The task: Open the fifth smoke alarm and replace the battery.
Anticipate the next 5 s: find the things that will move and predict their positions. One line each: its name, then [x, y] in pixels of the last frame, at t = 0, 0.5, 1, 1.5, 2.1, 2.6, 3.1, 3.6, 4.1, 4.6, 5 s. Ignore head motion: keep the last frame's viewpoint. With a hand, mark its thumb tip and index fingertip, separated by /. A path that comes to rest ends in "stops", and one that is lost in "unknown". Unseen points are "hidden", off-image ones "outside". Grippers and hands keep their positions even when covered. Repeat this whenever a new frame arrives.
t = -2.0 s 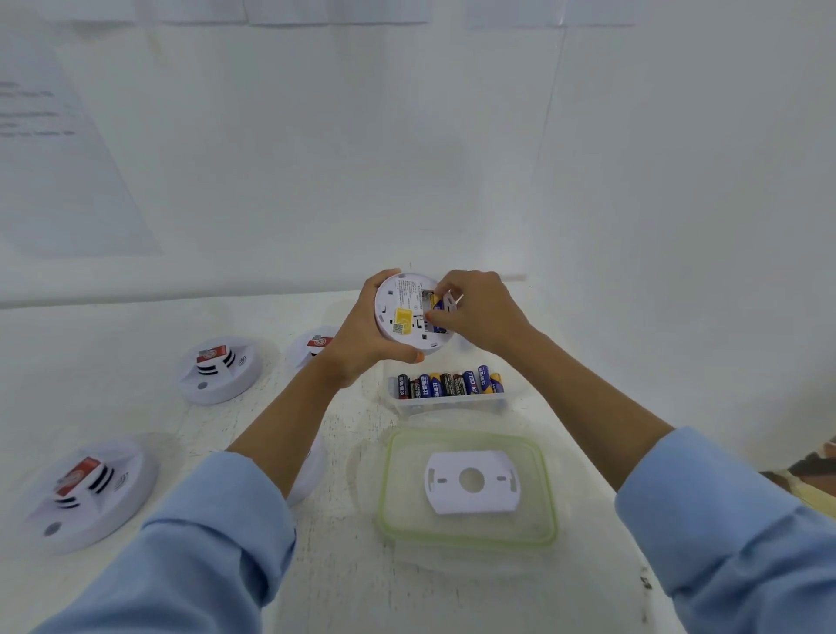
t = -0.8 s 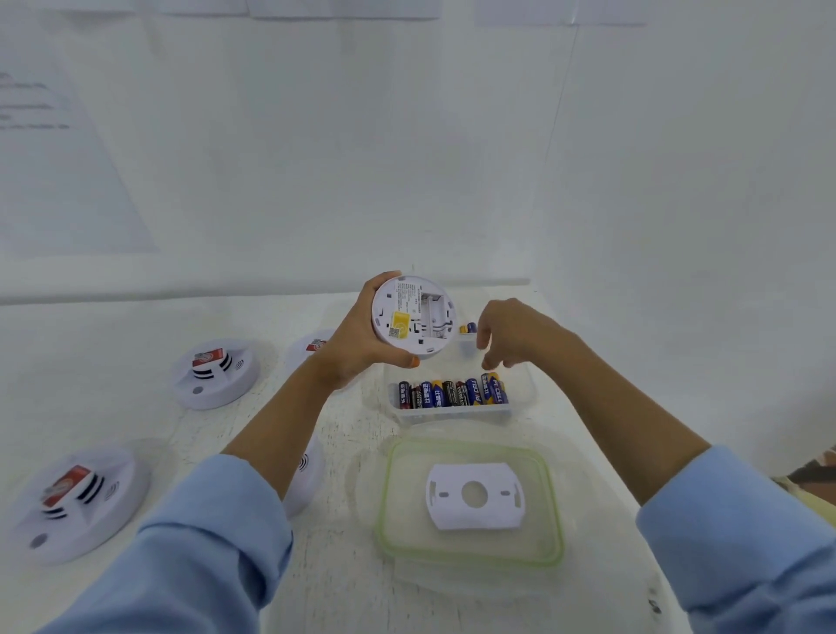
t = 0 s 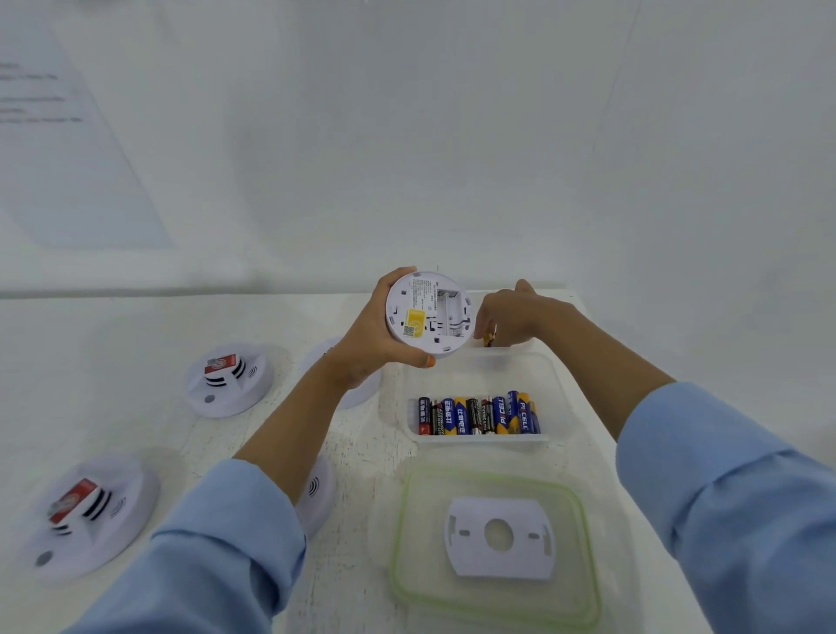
white round smoke alarm: [430, 312] [432, 320] [433, 331] [442, 337] [437, 315] [437, 318] [436, 325] [431, 361] [418, 406] [412, 505] [399, 508]
blue and yellow AA battery: [491, 336] [485, 285] [463, 328] [469, 339] [462, 318] [461, 320] [463, 330] [463, 363] [454, 408] [451, 514] [438, 519]
blue and yellow AA battery: hidden [500, 341] [500, 341] [500, 341] [500, 341] [498, 337] [470, 310] [447, 372] [433, 433] [431, 538] [415, 543]
left hand: [432, 370]/[423, 281] [434, 378]/[427, 286] [438, 395]/[430, 293] [446, 397]/[442, 299] [439, 373]/[432, 281] [435, 373]/[431, 286] [436, 386]/[432, 289] [427, 433]/[430, 319] [419, 497]/[419, 360] [406, 609]/[409, 442] [392, 614]/[396, 445]
right hand: [493, 334]/[474, 335] [478, 304]/[479, 265] [465, 338]/[459, 296] [468, 318]/[476, 341] [501, 339]/[487, 315] [503, 326]/[485, 322] [461, 330]/[476, 289] [446, 385]/[444, 355] [441, 435]/[437, 394] [503, 590]/[489, 496] [495, 585]/[484, 494]

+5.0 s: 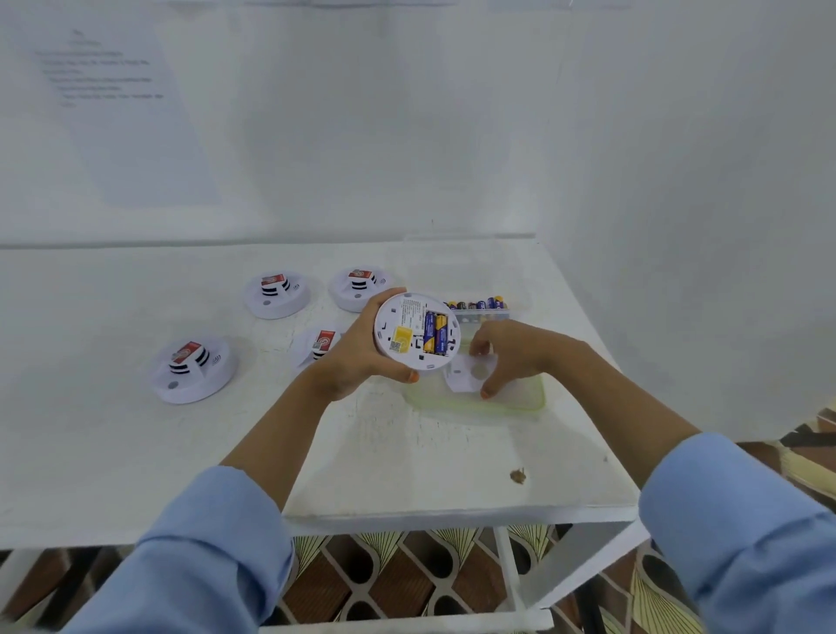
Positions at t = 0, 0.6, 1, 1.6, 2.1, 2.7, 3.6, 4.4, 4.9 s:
white round smoke alarm: [417, 331] [425, 300] [426, 295] [424, 289] [422, 287] [370, 280] [190, 266] [164, 274] [169, 281]
white mounting plate: [472, 371] [432, 297] [430, 292] [426, 286] [425, 285] [382, 277] hidden hidden hidden
left hand: [415, 386]/[413, 299] [431, 354]/[431, 271] [428, 347]/[427, 269] [424, 339]/[422, 262] [425, 333]/[418, 258] [394, 325]/[379, 251] [179, 299]/[178, 245] [159, 301]/[164, 251] [164, 309]/[177, 261]
right hand: [478, 393]/[471, 350] [433, 321]/[427, 270] [430, 315]/[421, 268] [428, 312]/[421, 261] [424, 306]/[422, 276] [358, 297]/[367, 245] [186, 289]/[210, 238] [148, 296]/[173, 258] [152, 303]/[176, 266]

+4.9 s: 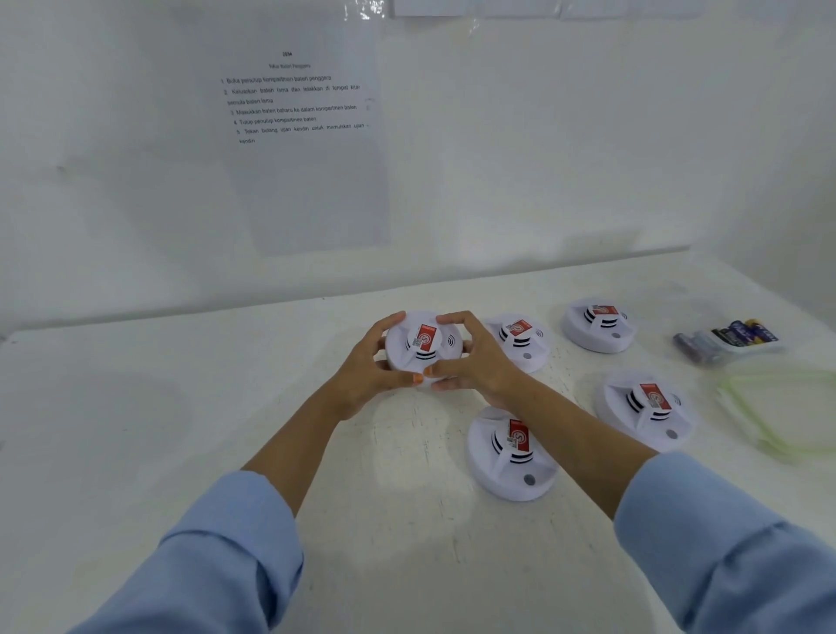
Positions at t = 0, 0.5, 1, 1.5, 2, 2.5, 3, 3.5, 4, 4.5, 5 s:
white round smoke alarm: [423, 345] [418, 345] [412, 359] [411, 365] [411, 365] [410, 366] [410, 365] [410, 366] [410, 366] [409, 365] [411, 372]
left hand: [422, 379]/[409, 318] [417, 378]/[404, 317] [398, 366]/[396, 326] [397, 373]/[398, 334] stops
right hand: [424, 376]/[433, 326] [420, 374]/[428, 326] [433, 372]/[422, 336] [430, 377]/[421, 342] [430, 377]/[421, 343] [430, 377]/[421, 343] [430, 378]/[420, 344] [430, 377]/[421, 342] [429, 377]/[420, 342] [428, 374]/[418, 342] [427, 379]/[421, 350]

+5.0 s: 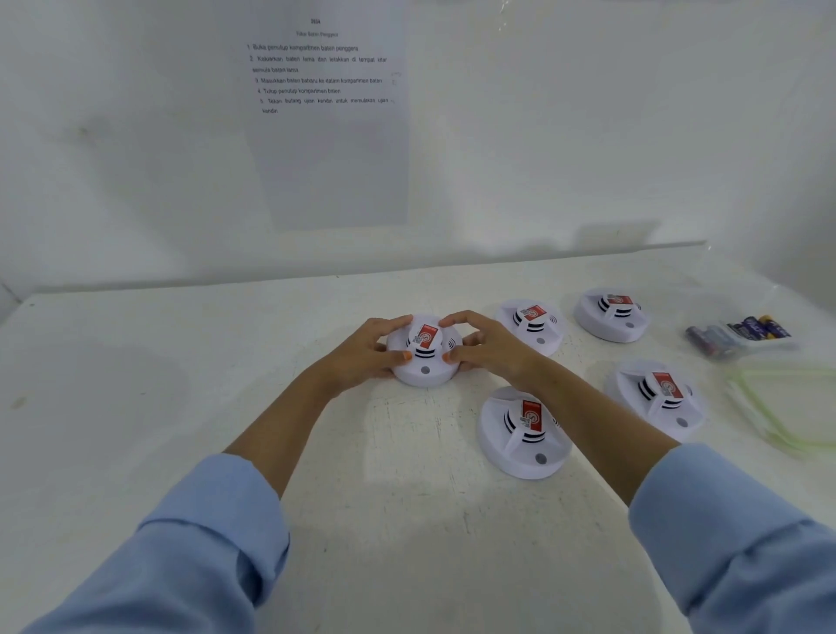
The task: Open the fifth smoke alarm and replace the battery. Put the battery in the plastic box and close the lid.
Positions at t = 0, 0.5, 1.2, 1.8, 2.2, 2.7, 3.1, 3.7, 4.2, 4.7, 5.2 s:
clear lid with green rim: [799, 407] [799, 407] [799, 407] [799, 407] [799, 407] [799, 407] [799, 407] [794, 402] [830, 375] [765, 256] [689, 256]
left hand: [413, 351]/[415, 318] [413, 341]/[413, 314] [500, 298]/[494, 267] [611, 305]/[600, 273] [694, 302]/[682, 271] [758, 361]/[762, 335] [735, 415]/[764, 390] [735, 408]/[742, 403] [768, 387]/[803, 387] [739, 246]/[737, 250] [668, 263]/[662, 254]
right hand: [441, 358]/[435, 329] [445, 335]/[436, 317] [525, 301]/[512, 277] [629, 306]/[611, 279] [716, 298]/[690, 271] [834, 337]/[807, 316] outside outside outside [827, 240]/[824, 247] [739, 241]/[727, 245]

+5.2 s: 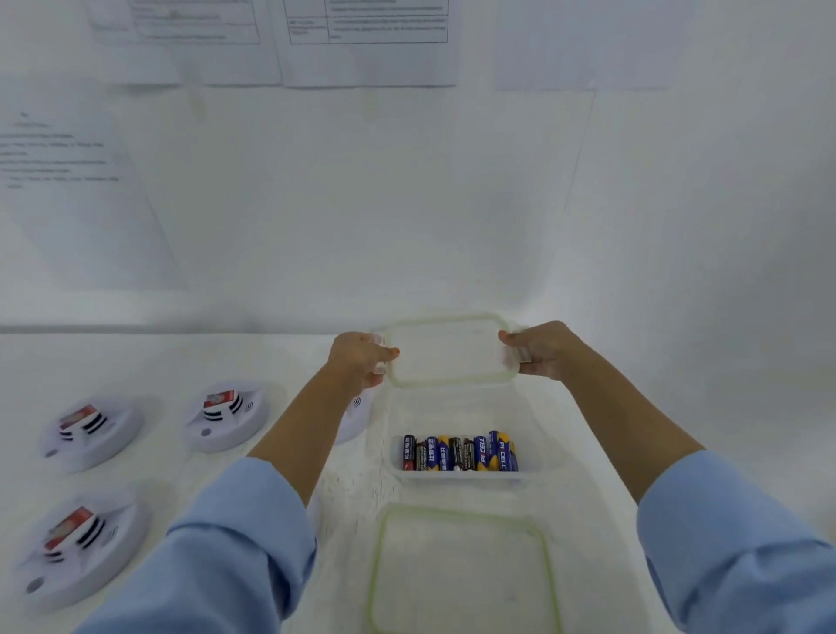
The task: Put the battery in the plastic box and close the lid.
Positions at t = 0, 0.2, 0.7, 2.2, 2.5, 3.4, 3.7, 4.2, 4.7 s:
left hand: [398, 357]/[386, 346] [399, 351]/[385, 342] [402, 355]/[388, 346] [403, 346]/[392, 351] [437, 369]/[439, 336] [431, 385]/[439, 336] [430, 386]/[439, 339] [433, 385]/[437, 336] [443, 370]/[445, 326]
right hand: [495, 339]/[504, 339] [491, 334]/[501, 336] [496, 343]/[509, 343] [507, 341]/[518, 331] [475, 333]/[471, 307] [444, 332]/[449, 323] [444, 333]/[449, 323] [445, 323]/[446, 309] [458, 343]/[457, 320]

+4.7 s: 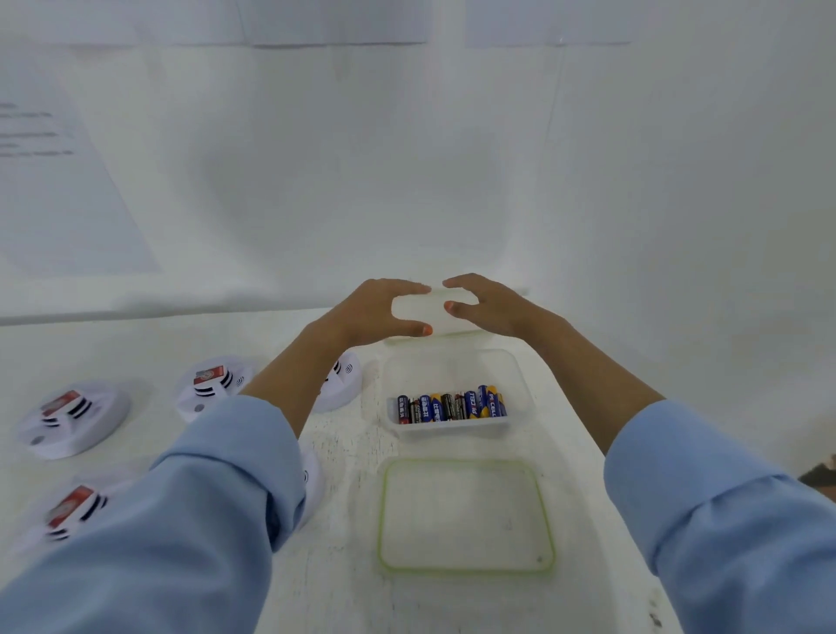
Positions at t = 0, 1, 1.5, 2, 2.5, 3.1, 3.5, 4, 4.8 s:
clear lid with green rim: [465, 515] [465, 515] [473, 527] [462, 392] [453, 386] [449, 402] stops
left hand: [432, 328]/[430, 287] [380, 504]/[401, 463] [364, 544]/[393, 527] [379, 377]/[373, 365] [386, 373]/[382, 374] [380, 386]/[380, 382] [391, 391]/[383, 384] [390, 383]/[376, 373] [388, 388]/[358, 391]
right hand: [444, 303]/[442, 282] [562, 483]/[525, 450] [577, 540]/[557, 530] [544, 383]/[540, 369] [515, 370]/[526, 373] [514, 388]/[517, 393] [516, 387]/[514, 383] [523, 384]/[514, 378] [509, 370]/[548, 376]

